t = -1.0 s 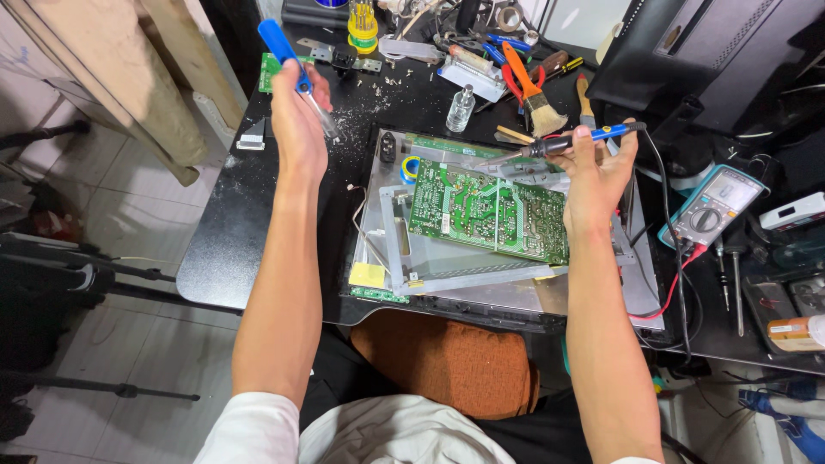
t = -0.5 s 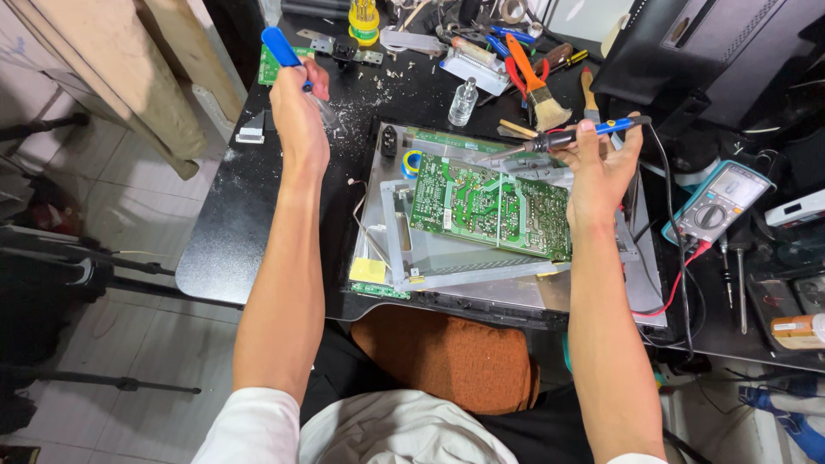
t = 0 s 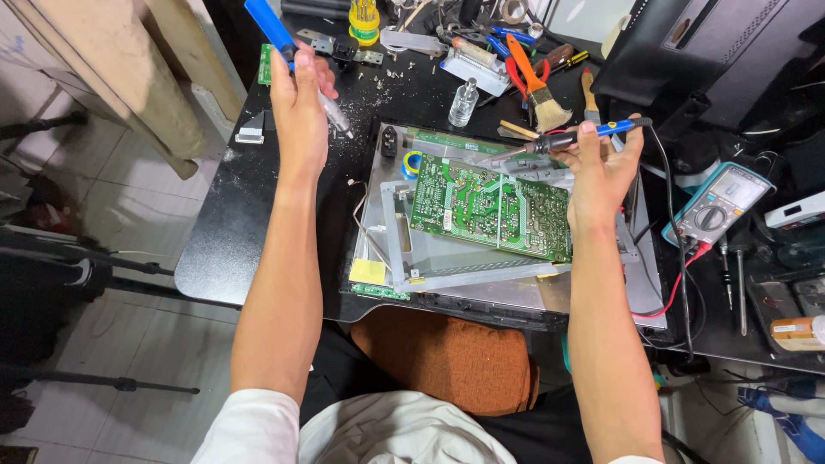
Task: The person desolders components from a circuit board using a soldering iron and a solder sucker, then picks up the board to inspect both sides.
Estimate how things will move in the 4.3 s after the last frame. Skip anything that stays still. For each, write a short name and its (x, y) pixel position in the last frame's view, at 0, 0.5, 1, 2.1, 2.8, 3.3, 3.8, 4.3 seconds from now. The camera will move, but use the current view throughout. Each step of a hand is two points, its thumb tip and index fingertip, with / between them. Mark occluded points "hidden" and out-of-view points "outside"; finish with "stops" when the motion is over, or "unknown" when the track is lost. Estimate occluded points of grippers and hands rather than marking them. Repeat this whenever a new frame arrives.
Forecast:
blue and silver solder sucker: (300, 68) (304, 74) (306, 73) (322, 74) (311, 84) (304, 90) (303, 79) (309, 84)
left hand: (302, 49)/(312, 54) (296, 63)/(314, 72) (303, 64)/(315, 63) (321, 60)/(341, 68) (309, 71)/(324, 84) (297, 74)/(309, 81) (301, 62)/(302, 50) (283, 59)/(302, 44)

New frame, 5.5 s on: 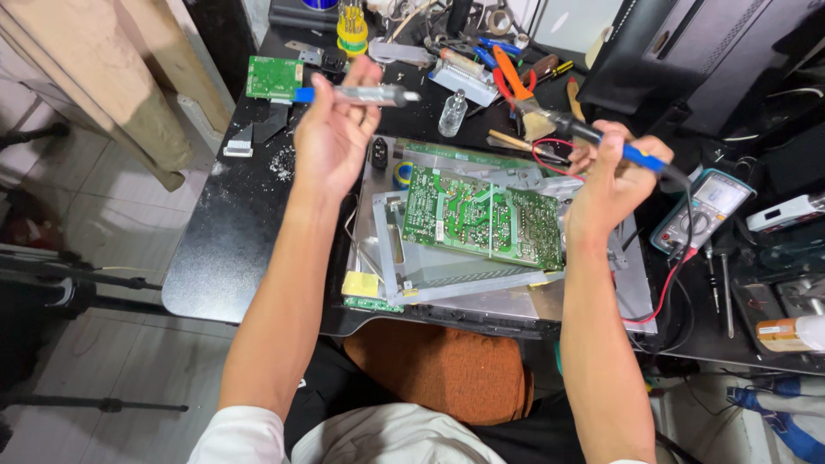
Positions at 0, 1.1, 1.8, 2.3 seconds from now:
blue and silver solder sucker: (346, 94) (407, 118) (416, 121) (406, 117)
blue-handled soldering iron: (586, 133) (520, 134) (529, 134) (520, 135)
left hand: (315, 76)/(357, 67) (379, 95)/(398, 98) (392, 100)/(402, 105) (376, 95)/(392, 101)
right hand: (613, 128)/(626, 141) (492, 146)/(498, 136) (501, 154)/(510, 148) (498, 150)/(502, 143)

